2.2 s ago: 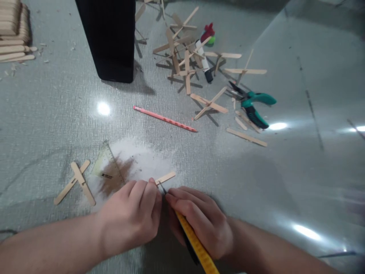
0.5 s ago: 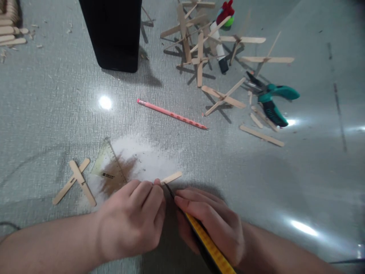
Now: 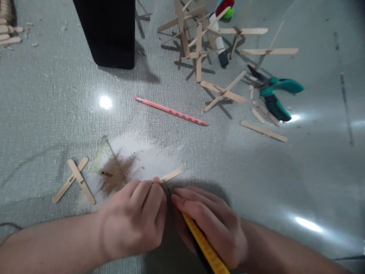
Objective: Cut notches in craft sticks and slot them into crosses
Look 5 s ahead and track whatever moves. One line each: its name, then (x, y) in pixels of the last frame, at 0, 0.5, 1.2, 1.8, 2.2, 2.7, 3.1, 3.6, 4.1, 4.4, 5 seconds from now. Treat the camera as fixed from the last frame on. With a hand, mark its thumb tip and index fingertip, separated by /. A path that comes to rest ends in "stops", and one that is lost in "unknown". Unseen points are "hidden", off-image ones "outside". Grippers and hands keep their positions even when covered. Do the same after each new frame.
yellow and black utility knife: (202, 245) (213, 237) (209, 239) (207, 235) (207, 237) (209, 238) (218, 240) (238, 253) outside outside (247, 257)
wooden craft stick: (167, 177) (164, 173) (164, 174) (165, 173) (165, 173) (165, 174) (163, 172) (175, 183) (183, 195) (184, 195) (176, 187)
left hand: (160, 191)/(160, 193) (160, 193)/(162, 189) (159, 189)/(162, 189) (160, 189)/(160, 196) (158, 188)/(159, 198) (158, 187)/(159, 200) (156, 184)/(151, 192) (158, 185)/(163, 179) (165, 193)/(170, 192) (164, 190)/(173, 192) (151, 174)/(159, 175)
right hand: (181, 212)/(171, 207) (183, 202)/(174, 199) (181, 202)/(172, 197) (182, 202)/(172, 198) (181, 201)/(171, 197) (182, 201)/(172, 199) (188, 203)/(179, 198) (206, 185)/(199, 183) (201, 197)/(196, 208) (201, 205)/(197, 217) (200, 198)/(202, 212)

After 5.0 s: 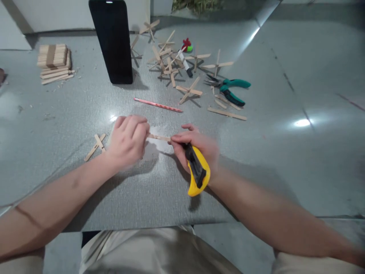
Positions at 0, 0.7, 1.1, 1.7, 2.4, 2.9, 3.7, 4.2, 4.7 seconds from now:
yellow and black utility knife: (196, 167) (199, 163) (193, 172) (209, 175) (212, 155) (220, 150) (218, 151) stops
wooden craft stick: (157, 137) (158, 133) (162, 140) (159, 141) (166, 129) (172, 123) (171, 125) stops
left hand: (143, 132)/(148, 133) (135, 134)/(146, 128) (154, 140)/(155, 142) (138, 130)/(143, 128) (160, 172)/(165, 166) (146, 152)/(148, 126) (104, 113)/(116, 110) (123, 136)/(120, 146) (116, 122)/(112, 132)
right hand: (171, 143)/(170, 146) (176, 140)/(176, 143) (172, 146)/(170, 148) (179, 145)/(179, 148) (184, 135)/(183, 135) (190, 129)/(189, 129) (189, 129)/(188, 130) (187, 130)/(187, 131) (187, 132)/(186, 132)

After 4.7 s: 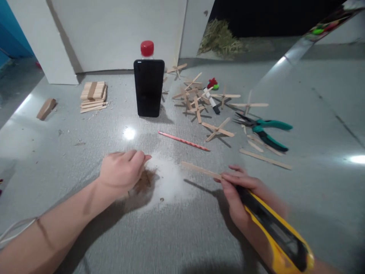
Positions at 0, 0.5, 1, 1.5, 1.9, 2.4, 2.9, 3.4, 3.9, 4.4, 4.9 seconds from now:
yellow and black utility knife: (270, 225) (245, 196) (249, 205) (252, 214) (256, 221) (258, 244) (261, 249) (269, 252) (270, 259) outside (231, 252)
wooden craft stick: (202, 170) (202, 174) (201, 174) (200, 173) (199, 172) (196, 182) (200, 187) (201, 189) (203, 191) (207, 203) (200, 199)
left hand: (143, 157)/(137, 165) (139, 152)/(143, 154) (147, 158)/(138, 171) (144, 158)/(150, 152) (153, 149)/(148, 154) (183, 180)/(188, 178) (188, 186)/(192, 187) (190, 192)/(192, 192) (188, 194)/(191, 197) (189, 205)/(192, 207) (188, 208)/(186, 212)

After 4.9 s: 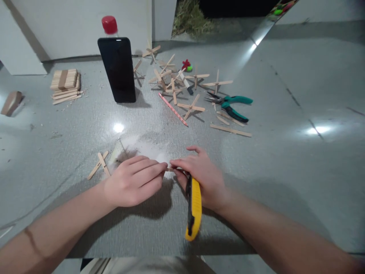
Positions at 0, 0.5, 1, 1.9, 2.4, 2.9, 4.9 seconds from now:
yellow and black utility knife: (193, 204) (187, 201) (184, 203) (200, 199) (211, 197) (210, 193) (211, 211)
left hand: (160, 177)/(159, 181) (163, 173)/(167, 175) (163, 173)/(168, 177) (159, 168)/(163, 172) (157, 163)/(162, 170) (158, 165)/(161, 170) (160, 167)/(162, 172)

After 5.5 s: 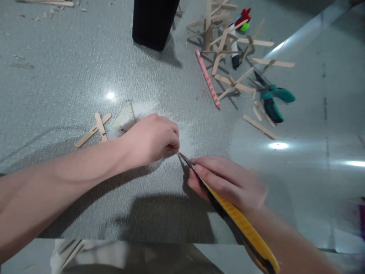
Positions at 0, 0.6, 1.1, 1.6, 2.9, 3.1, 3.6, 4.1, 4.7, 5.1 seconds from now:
yellow and black utility knife: (232, 215) (240, 210) (238, 211) (225, 215) (301, 240) (280, 231) (275, 226) (283, 224) (289, 213) (316, 196)
wooden craft stick: (180, 156) (180, 156) (180, 157) (181, 157) (198, 171) (194, 166) (199, 164) (199, 162) (204, 163) (189, 146)
right hand: (192, 167)/(202, 195) (195, 172)/(193, 173) (193, 169)/(191, 176) (193, 168)/(199, 195) (208, 182)/(217, 187) (204, 179)/(211, 183) (204, 177)/(210, 182) (209, 175)/(215, 182) (217, 169)/(218, 169) (247, 167)/(230, 158)

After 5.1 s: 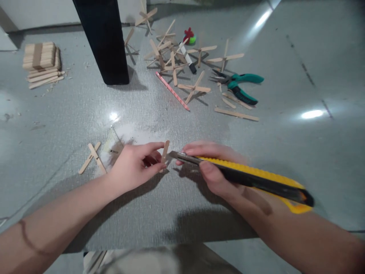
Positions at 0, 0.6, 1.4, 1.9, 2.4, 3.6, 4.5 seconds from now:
yellow and black utility knife: (245, 175) (230, 188) (234, 164) (228, 156) (228, 146) (238, 168) (223, 187)
left hand: (165, 166)/(169, 147) (165, 162)/(166, 164) (163, 161)/(170, 162) (164, 162)/(172, 163) (161, 158)/(169, 147) (164, 159)/(167, 146) (166, 160)/(167, 147)
right hand: (198, 163)/(187, 159) (180, 166)/(176, 166) (182, 160)/(179, 158) (182, 159)/(182, 155) (209, 146)/(198, 145) (187, 156)/(184, 151) (182, 168)/(173, 170)

